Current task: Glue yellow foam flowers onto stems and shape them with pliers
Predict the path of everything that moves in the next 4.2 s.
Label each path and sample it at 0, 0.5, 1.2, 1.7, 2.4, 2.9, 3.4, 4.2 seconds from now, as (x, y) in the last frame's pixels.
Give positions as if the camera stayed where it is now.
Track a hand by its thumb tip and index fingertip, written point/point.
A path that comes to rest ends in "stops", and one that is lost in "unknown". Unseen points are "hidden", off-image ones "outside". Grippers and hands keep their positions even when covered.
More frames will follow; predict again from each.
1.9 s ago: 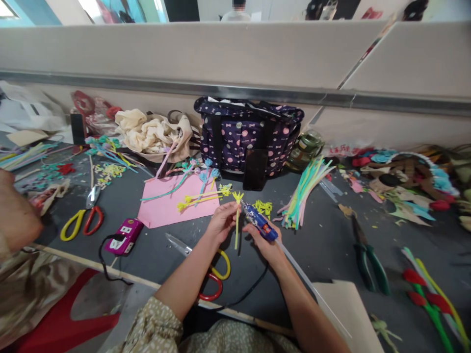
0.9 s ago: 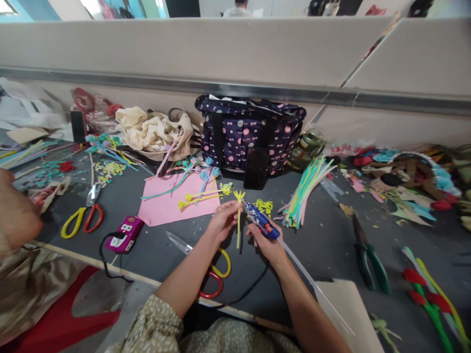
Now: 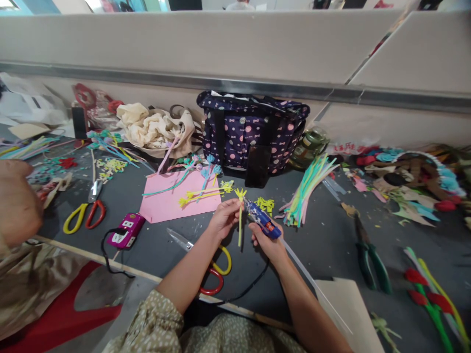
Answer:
blue hot glue gun: (265, 222) (265, 221) (264, 222) (262, 222) (279, 209) (255, 207) (269, 207) (284, 206)
right hand: (249, 223)/(250, 218) (249, 224)/(250, 220) (248, 224)/(250, 222) (248, 224)/(250, 223) (268, 211)/(271, 210) (256, 215)/(257, 211) (260, 212)/(264, 212) (268, 208)/(270, 209)

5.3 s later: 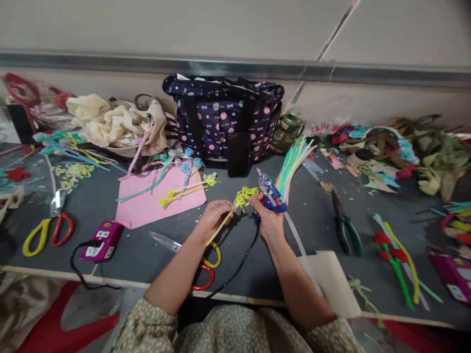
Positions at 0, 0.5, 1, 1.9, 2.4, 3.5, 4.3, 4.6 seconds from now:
blue hot glue gun: (272, 195) (269, 197) (267, 196) (266, 198) (277, 196) (266, 201) stops
yellow flower on a stem: (224, 222) (227, 223) (227, 223) (228, 223) (232, 214) (237, 206) (231, 211) (231, 214)

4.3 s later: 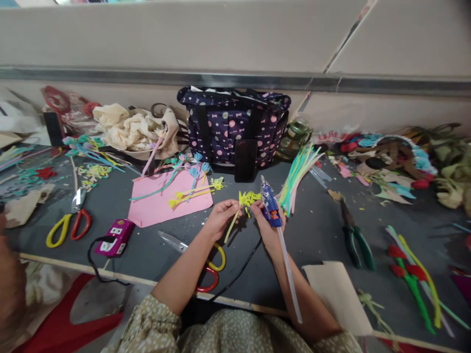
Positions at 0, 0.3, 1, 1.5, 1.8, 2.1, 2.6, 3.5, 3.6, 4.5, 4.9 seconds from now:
blue hot glue gun: (271, 205) (269, 206) (258, 214) (251, 215) stops
yellow flower on a stem: (236, 215) (236, 217) (228, 210) stops
left hand: (241, 206)/(241, 210) (240, 208)/(239, 207) (232, 200)/(230, 201) stops
right hand: (254, 206)/(259, 209) (253, 207)/(257, 208) (243, 215)/(242, 217) (238, 220)/(239, 217) (239, 219)/(239, 215) (238, 219)/(239, 212) (238, 219)/(240, 214) (238, 221)/(240, 215) (239, 220)/(240, 216) (241, 220)/(244, 219) (240, 220)/(245, 220)

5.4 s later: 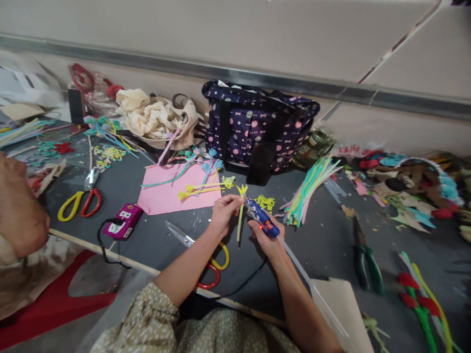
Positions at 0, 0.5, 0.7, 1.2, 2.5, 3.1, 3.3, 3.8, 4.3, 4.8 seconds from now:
blue hot glue gun: (263, 219) (263, 218) (265, 217) (269, 209) (280, 206) (282, 207) (290, 206) (287, 211) (283, 211) (279, 211)
yellow flower on a stem: (241, 209) (241, 207) (238, 204) (235, 204) (245, 217) (245, 219) (239, 224) stops
left hand: (245, 199)/(243, 202) (243, 199)/(242, 200) (240, 197)/(238, 197) (237, 195)/(234, 197) (252, 209)/(248, 209) (252, 209)/(249, 210) (252, 213)/(249, 214) (253, 219)/(250, 220) stops
right hand: (250, 222)/(254, 221) (249, 222)/(252, 219) (253, 218)/(257, 217) (262, 213)/(267, 212) (261, 209)/(264, 209) (261, 210)/(265, 209) (268, 209)/(271, 208) (268, 211)/(272, 212) stops

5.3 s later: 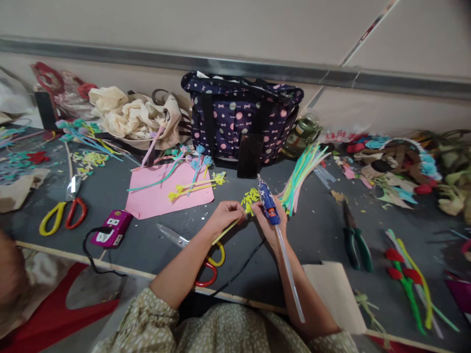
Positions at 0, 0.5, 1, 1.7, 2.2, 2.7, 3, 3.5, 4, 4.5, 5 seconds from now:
blue hot glue gun: (269, 204) (278, 204) (284, 206) (280, 206) (263, 211) (260, 212) stops
yellow flower on a stem: (232, 224) (235, 220) (240, 205) (236, 200) (233, 203) stops
left hand: (243, 217)/(243, 218) (246, 210)/(244, 212) (243, 203)/(241, 204) (237, 198)/(236, 201) (234, 194)/(232, 197) (233, 194)/(233, 196) (234, 194)/(234, 196) stops
right hand: (255, 206)/(259, 206) (261, 203)/(265, 202) (265, 202)/(267, 203) (262, 203)/(266, 206) (250, 214)/(249, 212) (245, 216)/(245, 215) (243, 219)/(242, 219) (241, 220)/(242, 221) (242, 219)/(243, 221) (242, 218)/(243, 219) (242, 218)/(246, 223)

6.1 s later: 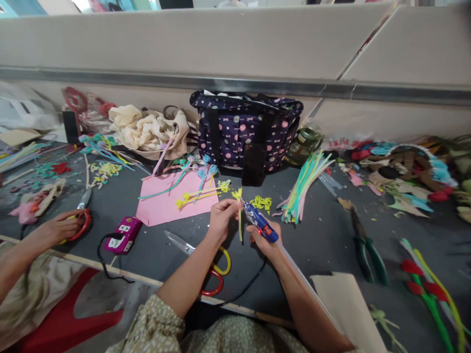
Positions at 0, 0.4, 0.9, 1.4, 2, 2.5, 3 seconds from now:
blue hot glue gun: (261, 224) (261, 223) (260, 223) (281, 205) (261, 208) (250, 202) (268, 201)
yellow flower on a stem: (239, 211) (239, 212) (239, 211) (235, 208) (230, 206) (228, 205) (231, 208)
left hand: (241, 203)/(241, 207) (241, 203)/(240, 207) (240, 203)/(239, 206) (235, 199)/(234, 201) (231, 197)/(229, 200) (228, 196)/(226, 200) (232, 198)/(231, 201)
right hand: (246, 227)/(253, 232) (246, 227)/(253, 232) (245, 227)/(251, 231) (267, 208)/(269, 211) (260, 218)/(261, 213) (250, 210)/(253, 205) (257, 208)/(261, 208)

